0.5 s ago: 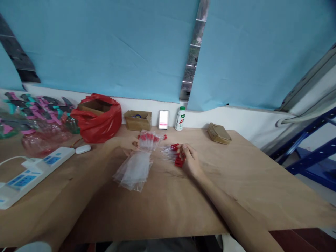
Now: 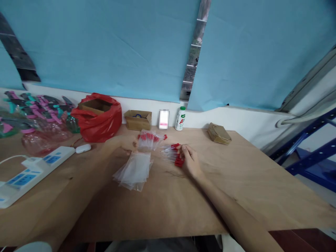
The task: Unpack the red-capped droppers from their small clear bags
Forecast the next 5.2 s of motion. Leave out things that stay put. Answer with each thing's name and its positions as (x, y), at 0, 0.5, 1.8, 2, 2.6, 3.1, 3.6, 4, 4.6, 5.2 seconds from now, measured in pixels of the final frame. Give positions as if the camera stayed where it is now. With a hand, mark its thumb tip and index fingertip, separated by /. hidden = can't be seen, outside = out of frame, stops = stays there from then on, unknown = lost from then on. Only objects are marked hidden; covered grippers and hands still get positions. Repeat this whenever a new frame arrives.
bunch of red-capped droppers: (145, 139) (146, 139) (147, 137) (144, 138) (150, 133) (148, 135) (148, 139) stops
right hand: (183, 146)/(177, 150) (183, 147)/(176, 151) (165, 126)/(162, 126) (164, 127)/(161, 126) (158, 130)/(159, 131) (155, 128)/(156, 128) (152, 134)/(156, 133) (153, 133)/(155, 134) (155, 132)/(157, 133) (156, 128)/(159, 130)

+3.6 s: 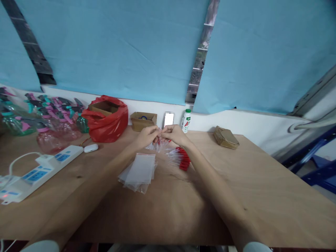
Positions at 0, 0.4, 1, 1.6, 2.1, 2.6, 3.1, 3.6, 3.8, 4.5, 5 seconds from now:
small clear zip bag: (157, 141) (157, 141) (158, 140) (157, 140) (156, 138) (157, 140) (158, 134) (158, 133) (158, 132) (158, 134) (159, 135)
bunch of red-capped droppers: (157, 140) (157, 141) (159, 141) (158, 141) (157, 135) (158, 140) (159, 131) (160, 129) (159, 128) (163, 129) (165, 130)
left hand: (163, 130)/(159, 137) (160, 132)/(159, 137) (161, 131)/(160, 138) (161, 128)/(159, 134) (153, 124)/(151, 132) (157, 129)/(152, 134) (160, 135)/(157, 119) (160, 132)/(158, 126) (159, 130)/(159, 125) (158, 133)/(160, 132) (161, 129)/(160, 132)
right hand: (157, 136)/(161, 135) (158, 134)/(160, 136) (161, 134)/(162, 135) (162, 129)/(164, 131) (165, 130)/(166, 130) (160, 135)/(162, 130) (165, 128)/(165, 124) (169, 122)/(170, 121) (168, 124)/(166, 120) (163, 132)/(159, 126) (164, 129)/(164, 126)

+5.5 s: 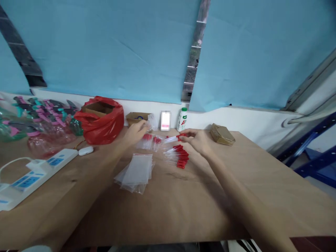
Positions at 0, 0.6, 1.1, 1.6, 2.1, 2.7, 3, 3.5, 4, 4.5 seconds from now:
small clear zip bag: (149, 125) (157, 131) (159, 135) (161, 140) (169, 148) (170, 149) (173, 145) (174, 140) (166, 147) (168, 150)
bunch of red-capped droppers: (175, 139) (179, 156) (178, 152) (175, 151) hidden hidden hidden hidden hidden hidden
left hand: (150, 125)/(150, 128) (158, 133)/(156, 132) (161, 137)/(158, 133) (166, 144)/(162, 138) (172, 153)/(173, 145) (166, 136)/(164, 138) (165, 136)/(165, 140) (163, 145)/(160, 146) (162, 137)/(160, 139) (163, 139)/(161, 141)
right hand: (180, 138)/(180, 134) (181, 157)/(178, 156) (183, 153)/(182, 151) (185, 149)/(184, 146) (181, 151)/(181, 153) (184, 149)/(185, 149) (187, 145)/(189, 146) (190, 144)/(191, 143) (181, 151)/(183, 141) (183, 149)/(182, 150)

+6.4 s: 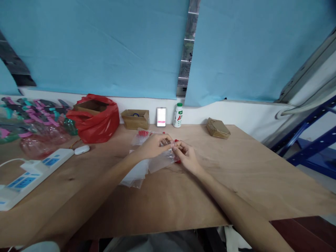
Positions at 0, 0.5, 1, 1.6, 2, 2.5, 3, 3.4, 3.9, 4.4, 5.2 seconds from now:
small clear zip bag: (162, 160) (161, 161) (162, 158) (160, 155) (160, 156) (160, 157) (160, 158) (140, 143) (134, 163) stops
left hand: (173, 145)/(173, 146) (173, 145)/(172, 145) (173, 146)/(172, 146) (172, 143)/(170, 145) (171, 142)/(169, 144) (173, 146)/(172, 146) (170, 143)/(170, 142) (146, 124)/(146, 124) (138, 149)/(134, 146) unknown
right hand: (173, 147)/(173, 150) (173, 147)/(174, 151) (173, 148)/(174, 151) (173, 148)/(175, 152) (174, 147)/(177, 155) (174, 150)/(180, 159) (174, 149)/(177, 159) (177, 145)/(180, 157) (179, 144)/(178, 155) stops

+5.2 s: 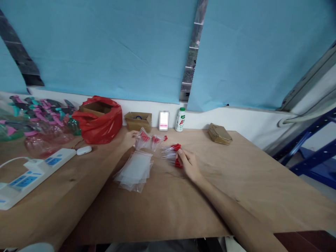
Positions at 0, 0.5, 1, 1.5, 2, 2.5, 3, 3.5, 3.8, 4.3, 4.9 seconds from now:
small clear zip bag: (143, 139) (149, 136) (156, 134) (157, 139) (156, 140) (155, 138) (154, 140) (158, 134) (159, 131) (156, 131) (157, 133)
bunch of red-capped droppers: (144, 139) (152, 136) (158, 133) (157, 140) (157, 140) (157, 139) (156, 136) (160, 133) (160, 130) (159, 129) (161, 131)
left hand: (140, 136)/(140, 134) (146, 129)/(150, 128) (150, 127)/(149, 122) (158, 130)/(155, 136) (159, 129)/(154, 136) (156, 127)/(151, 132) (150, 133)/(145, 135) (159, 137)/(156, 123) (160, 138)/(157, 127) (158, 133)/(155, 129) (161, 138)/(156, 133)
right hand: (179, 150)/(178, 160) (167, 139)/(166, 135) (162, 127)/(162, 127) (155, 134)/(159, 134) (158, 133)/(159, 134) (159, 127)/(162, 130) (164, 135)/(163, 132) (164, 130)/(168, 126) (167, 128)/(169, 125) (164, 129)/(160, 122) (162, 134)/(158, 129)

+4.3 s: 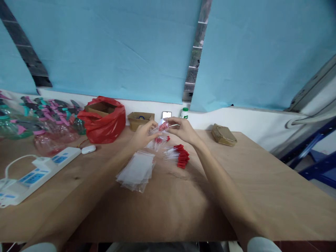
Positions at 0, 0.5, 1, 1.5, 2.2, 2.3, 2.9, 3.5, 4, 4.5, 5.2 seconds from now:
small clear zip bag: (159, 131) (159, 134) (157, 130) (149, 120) (153, 126) (155, 127) (161, 131) (158, 137) stops
bunch of red-capped droppers: (161, 129) (163, 131) (167, 128) (176, 143) (175, 148) (175, 148) (174, 148) hidden hidden hidden hidden
left hand: (161, 134)/(157, 129) (163, 138)/(158, 133) (158, 134)/(155, 130) (151, 127)/(145, 118) (151, 121)/(152, 124) (154, 125)/(154, 123) (161, 134)/(159, 129) (157, 130)/(156, 128) (158, 133)/(156, 133) (157, 132)/(156, 132) (156, 130)/(155, 130)
right hand: (167, 129)/(163, 122) (165, 134)/(161, 130) (172, 129)/(171, 124) (181, 142)/(180, 139) (182, 150)/(182, 146) (182, 148)/(182, 146) (172, 135)/(169, 129) (173, 135)/(169, 129) (173, 133)/(167, 123) (172, 126)/(168, 123) (172, 123)/(169, 121)

